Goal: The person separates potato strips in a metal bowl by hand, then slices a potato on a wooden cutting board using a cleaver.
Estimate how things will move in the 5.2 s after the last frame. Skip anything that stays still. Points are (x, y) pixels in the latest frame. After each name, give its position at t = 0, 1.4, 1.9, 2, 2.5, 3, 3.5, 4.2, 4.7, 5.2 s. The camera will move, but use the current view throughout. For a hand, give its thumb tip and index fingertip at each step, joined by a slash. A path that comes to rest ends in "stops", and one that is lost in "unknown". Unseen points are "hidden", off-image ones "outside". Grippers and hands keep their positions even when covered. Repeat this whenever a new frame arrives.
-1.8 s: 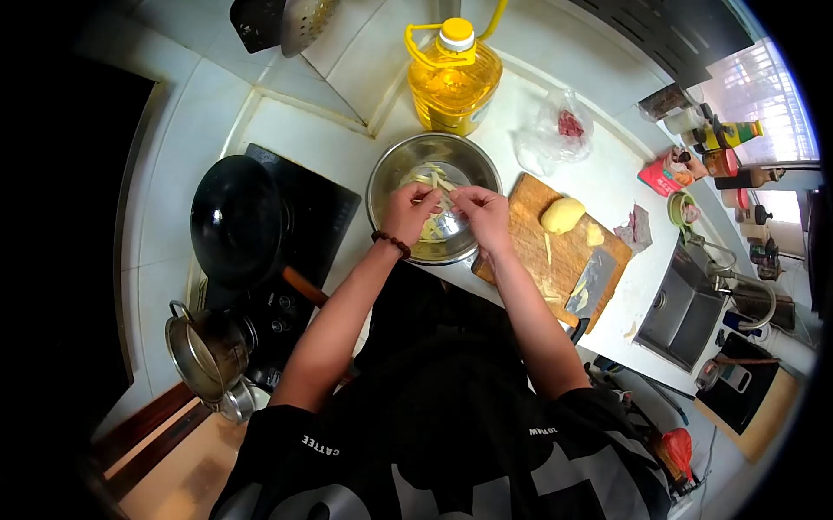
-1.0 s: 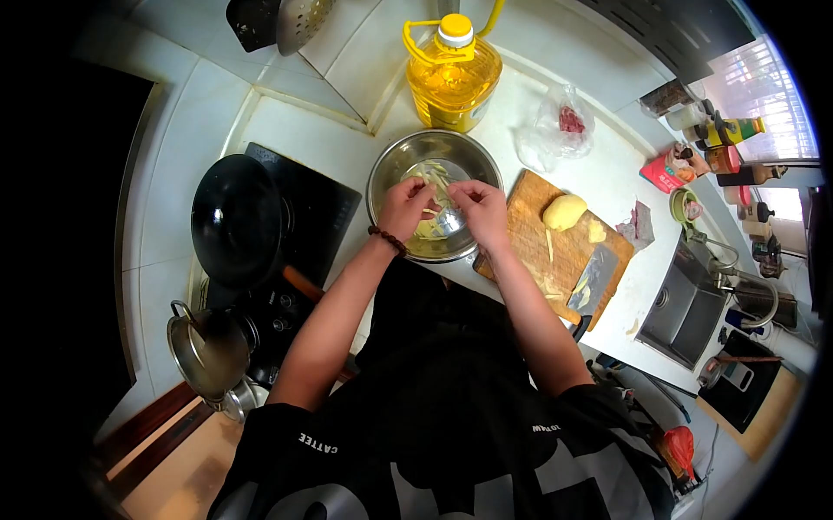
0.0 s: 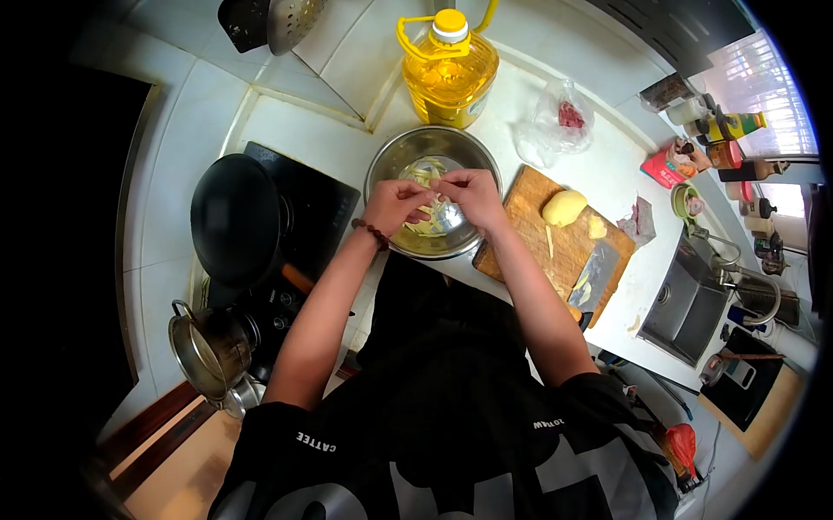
few loose potato strips: (552, 286) (552, 286) (552, 286) (552, 286) (552, 286) (552, 286) (552, 286) (547, 277) (525, 264) (525, 263)
thin potato slice: (584, 292) (584, 292) (584, 292) (584, 292) (584, 292) (584, 292) (584, 292) (584, 292) (584, 292) (565, 298)
left hand: (428, 195)/(431, 197) (431, 190)/(435, 196) (422, 190)/(425, 193) (430, 195)/(431, 194) (435, 196)/(433, 194) (430, 196)/(429, 193) (432, 200)/(424, 199) (541, 256)/(550, 253) (513, 250)/(511, 248) (515, 269)/(514, 255)
right hand: (433, 184)/(433, 188) (441, 194)/(444, 186) (439, 186)/(438, 189) (437, 187)/(436, 191) (437, 187)/(436, 190) (439, 186)/(439, 187) (460, 205)/(463, 194) (536, 289)/(562, 280) (530, 279)/(537, 265) (587, 323)/(609, 334)

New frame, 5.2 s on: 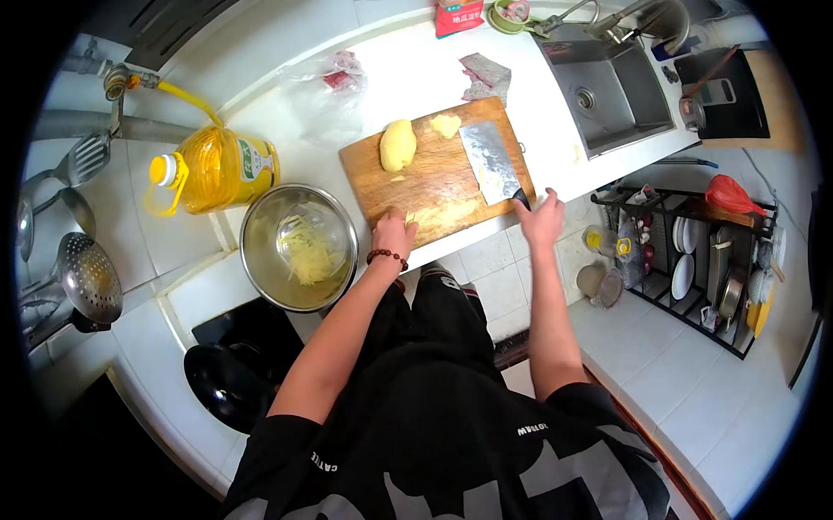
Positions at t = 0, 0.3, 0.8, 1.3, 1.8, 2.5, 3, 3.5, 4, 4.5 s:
cleaver with black handle: (493, 168) (483, 180) (465, 217) (394, 205) (274, 233) (288, 211) (277, 195) (268, 216) (269, 221) (276, 224)
few loose potato strips: (414, 218) (426, 218) (428, 217) (375, 213) (261, 252) (293, 258) (303, 264) hidden hidden hidden
thin potato slice: (481, 203) (475, 215) (465, 236) (401, 230) (288, 253) (301, 227) (287, 212) (280, 231) (282, 235) (288, 239)
left hand: (413, 230)/(402, 220) (423, 231)/(411, 219) (422, 229)/(413, 221) (379, 223)/(364, 217) (274, 248)/(275, 251) (296, 257)/(294, 255) (307, 264)/(303, 257) (296, 263)/(281, 263) (291, 256)/(280, 255) (259, 241)/(253, 234)
right hand: (522, 202)/(551, 191) (498, 233)/(499, 224) (479, 259)/(485, 262) (425, 256)/(430, 256) (316, 263)/(322, 260) (330, 257)/(342, 250) (316, 261)/(322, 244) (312, 255)/(318, 244) (313, 257)/(321, 257) (322, 255)/(329, 255)

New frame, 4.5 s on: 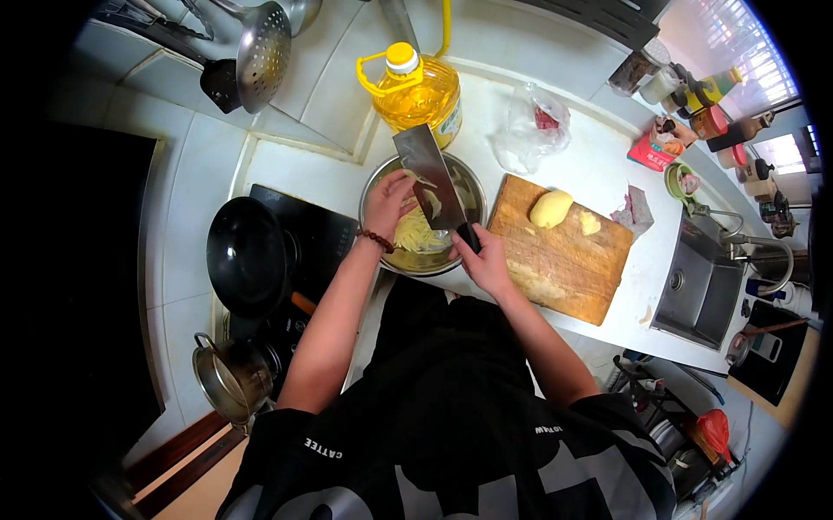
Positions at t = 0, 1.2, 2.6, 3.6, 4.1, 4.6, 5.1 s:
cleaver with black handle: (432, 182) (432, 190) (428, 232) (539, 238) (643, 305) (609, 290) (605, 283)
thin potato slice: (432, 201) (434, 211) hidden (508, 256) (571, 271) (585, 272) (579, 276)
left hand: (416, 183)/(408, 172) (406, 166)/(408, 171) (399, 203)/(396, 197) (514, 248)/(509, 242) (563, 274)/(559, 267) (577, 277)/(583, 265) (577, 279)/(573, 272)
right hand: (455, 239)/(457, 242) (457, 244)/(461, 251) (476, 254)/(488, 239) (543, 296)/(525, 305) (623, 347)/(628, 335) (602, 330)/(608, 325) (595, 314)/(597, 307)

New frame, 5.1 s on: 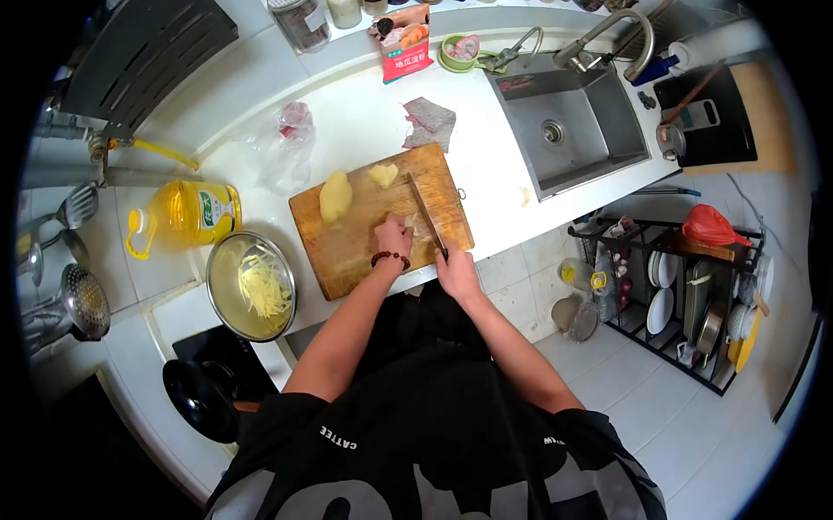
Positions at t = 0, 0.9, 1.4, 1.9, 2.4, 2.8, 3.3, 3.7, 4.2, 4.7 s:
cleaver with black handle: (427, 216) (416, 213) (413, 215) (425, 220) (418, 217) (442, 205) (421, 222) (350, 215) (271, 272) (391, 198)
thin potato slice: (411, 224) (411, 224) (412, 226) (414, 227) (415, 226) (417, 225) (407, 223) (330, 226) hidden hidden
left hand: (411, 229)/(403, 226) (408, 225)/(405, 226) (407, 229)/(407, 227) (409, 229)/(409, 229) (410, 229)/(410, 227) (408, 229)/(407, 229) (409, 232)/(402, 230) (346, 231)/(332, 227) (247, 300)/(249, 301) (245, 277)/(242, 274)
right hand: (439, 251)/(440, 241) (418, 250)/(421, 243) (417, 253)/(420, 245) (426, 257)/(427, 254) (423, 253)/(425, 251) (439, 239)/(440, 252) (425, 254)/(433, 269) (377, 253)/(390, 260) (305, 291)/(320, 296) (406, 233)/(418, 247)

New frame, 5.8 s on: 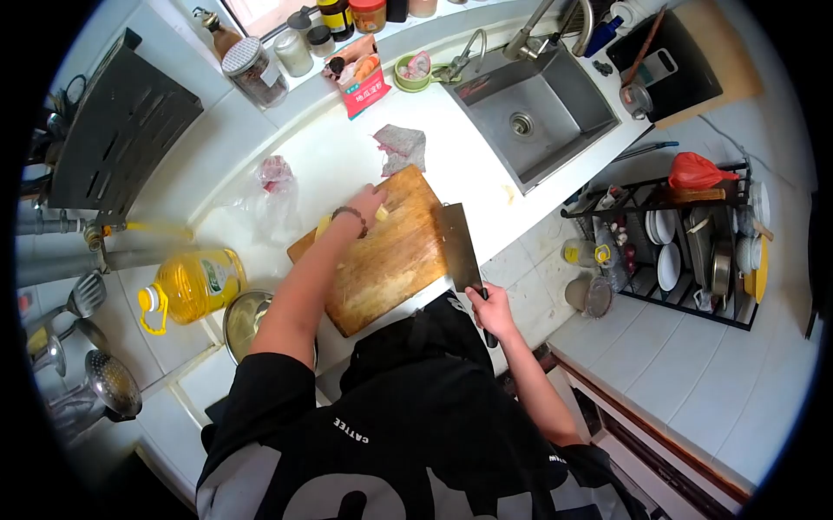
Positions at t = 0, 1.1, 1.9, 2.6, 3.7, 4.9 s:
cleaver with black handle: (459, 251) (421, 250) (403, 251) (403, 262) stops
small stack of potato slices: (381, 212) (398, 259) (401, 262) (402, 270) stops
left hand: (370, 214)/(387, 196) (400, 264)/(388, 264) (403, 268)/(400, 257) stops
right hand: (467, 288)/(471, 297) (439, 280)/(442, 280) (417, 287)/(417, 270) (415, 298)/(417, 285) (413, 294)/(413, 285) (413, 299)/(413, 292)

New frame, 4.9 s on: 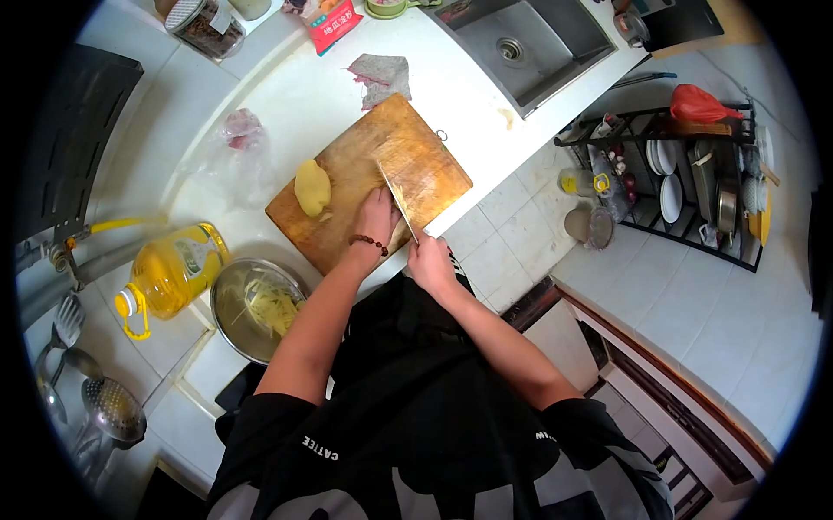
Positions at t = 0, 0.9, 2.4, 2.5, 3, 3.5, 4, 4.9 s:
cleaver with black handle: (398, 203) (385, 180) (388, 200) (389, 200) (384, 197) (384, 196) (383, 196) (376, 187)
left hand: (394, 208)/(392, 195) (391, 207)/(387, 195) (390, 209)/(380, 203) (389, 209)/(381, 202) (387, 209)/(380, 201) (386, 209)/(380, 200) (384, 213)/(379, 202) (381, 213)/(375, 210)
right hand: (414, 242)/(413, 234) (403, 217)/(398, 208) (407, 239)/(405, 230) (405, 238)/(403, 231) (404, 238)/(403, 233) (402, 237)/(397, 226) (399, 236)/(396, 228) (390, 220)/(391, 221)

